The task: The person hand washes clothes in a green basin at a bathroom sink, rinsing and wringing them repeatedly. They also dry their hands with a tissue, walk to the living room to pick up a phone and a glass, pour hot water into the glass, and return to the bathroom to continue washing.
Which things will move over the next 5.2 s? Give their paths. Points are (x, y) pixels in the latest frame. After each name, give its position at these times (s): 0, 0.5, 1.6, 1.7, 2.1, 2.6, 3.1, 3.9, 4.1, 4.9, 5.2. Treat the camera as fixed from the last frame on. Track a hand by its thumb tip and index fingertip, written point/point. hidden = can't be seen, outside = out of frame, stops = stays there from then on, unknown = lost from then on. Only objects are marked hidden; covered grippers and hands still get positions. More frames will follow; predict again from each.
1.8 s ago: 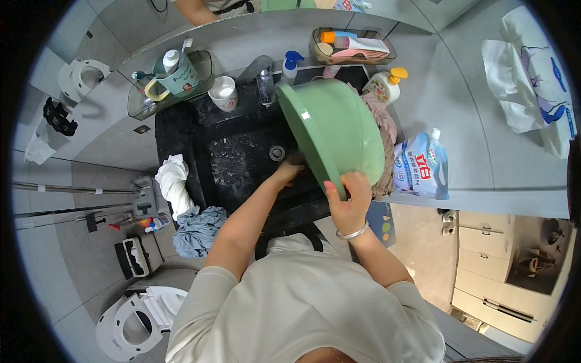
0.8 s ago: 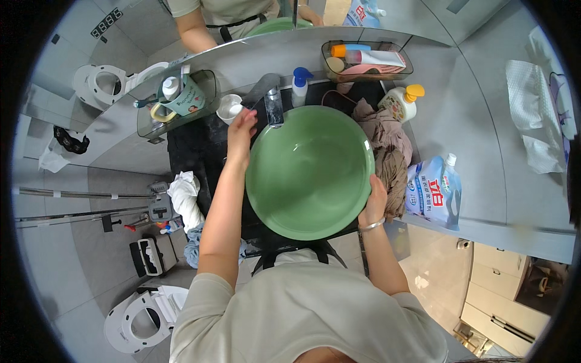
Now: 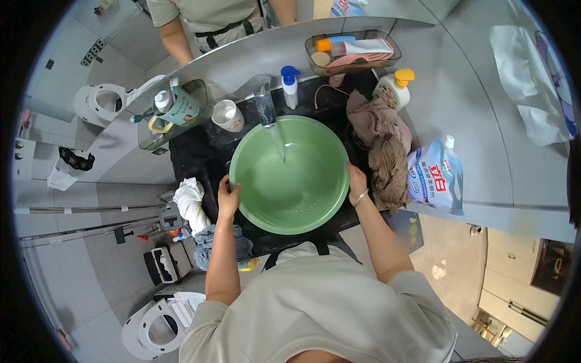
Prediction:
dusty pink garment: (374, 122) (374, 122) (355, 147) (353, 151) (345, 152) (312, 173) (308, 171) (289, 179) stops
left hand: (239, 183)/(232, 176) (238, 184)/(227, 173) (330, 135)/(344, 143) (336, 136)/(347, 142) (325, 141)/(326, 134) (280, 174)/(268, 166) (271, 193)/(263, 179) (265, 208)/(261, 190) (263, 206)/(260, 191) (267, 204)/(262, 190) (265, 201)/(261, 191)
right hand: (347, 162)/(343, 163) (386, 166)/(403, 149) (367, 169)/(355, 152) (363, 180)/(349, 159) (378, 173)/(386, 143) (383, 131)/(394, 105) (341, 156)/(339, 137) (321, 205)/(317, 199) (320, 203)/(318, 198) (321, 196)/(320, 193) (318, 199)/(315, 196)

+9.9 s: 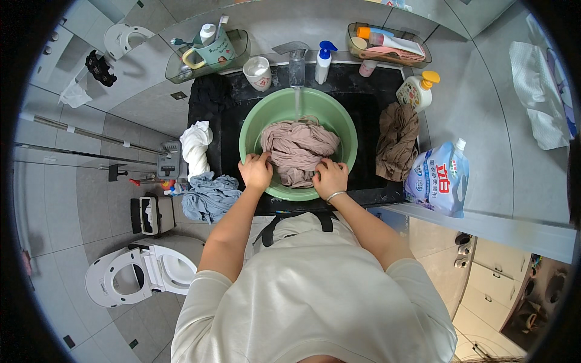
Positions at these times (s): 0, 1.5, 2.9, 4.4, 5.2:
dusty pink garment: (299, 150) (298, 152) (299, 111) (301, 151) (308, 145)
left hand: (267, 164)/(268, 155) (277, 146)/(255, 139) (267, 111)/(259, 88) (272, 157)/(271, 143) (102, 99)/(93, 88)
right hand: (318, 175)/(319, 170) (319, 177)/(320, 172) (338, 79)/(328, 69) (314, 149)/(309, 137) (132, 125)/(132, 130)

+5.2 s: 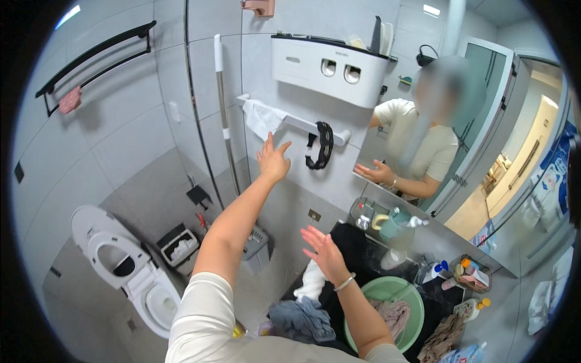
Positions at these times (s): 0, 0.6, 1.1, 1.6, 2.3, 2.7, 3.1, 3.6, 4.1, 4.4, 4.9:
white tissue: (262, 118) (285, 205) (275, 228) (267, 235) (240, 233) (252, 208) (269, 236) (285, 107) (287, 131) (269, 124) (314, 167)
left hand: (288, 163)/(289, 145) (287, 222)/(292, 215) (261, 211)/(292, 212) (247, 224)/(266, 215) (239, 220)/(255, 212) (246, 206)/(262, 206) (280, 237)/(273, 215) (250, 233)/(252, 222) (235, 237)/(238, 230) (250, 240)/(255, 235) outside
right hand: (328, 235)/(309, 229) (299, 207)/(288, 200) (287, 223)/(274, 219) (256, 231)/(263, 211) (265, 210)/(255, 197) (292, 219)/(286, 215) (289, 232)/(280, 225) (286, 121)/(288, 103) (278, 117)/(300, 120) (280, 140)/(286, 132) outside

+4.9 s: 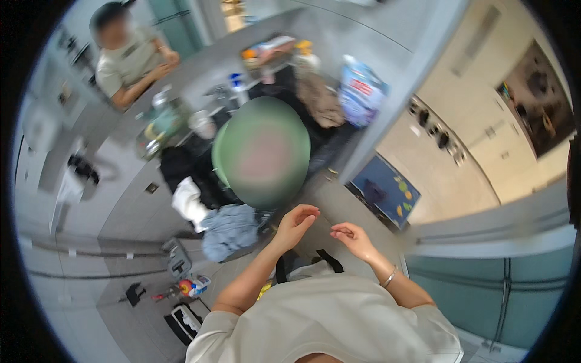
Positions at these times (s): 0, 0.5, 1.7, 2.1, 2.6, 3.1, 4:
left hand: (313, 217)/(316, 211) (398, 206)/(401, 203) (488, 147)/(488, 149) (510, 177)/(509, 179) (506, 192)/(505, 190) (519, 228)/(518, 227) (523, 276)/(522, 275)
right hand: (337, 235)/(333, 230) (412, 228)/(410, 225) (487, 187)/(485, 188) (473, 209)/(471, 208) (497, 236)/(496, 235) (509, 263)/(508, 262) (511, 318)/(512, 317)

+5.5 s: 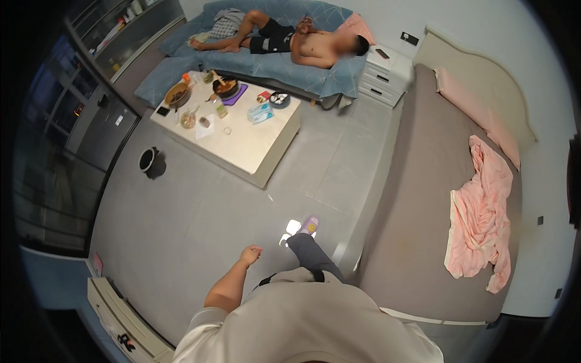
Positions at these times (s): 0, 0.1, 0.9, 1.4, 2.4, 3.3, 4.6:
left hand: (259, 248)/(262, 250) (265, 232)/(267, 234) (326, 109)/(324, 112) (378, 71)/(375, 72) (387, 55)/(378, 49) stops
right hand: (352, 288)/(352, 289) (351, 274)/(351, 275) (386, 156)/(387, 160) (413, 120)/(412, 123) (417, 89)/(416, 90) stops

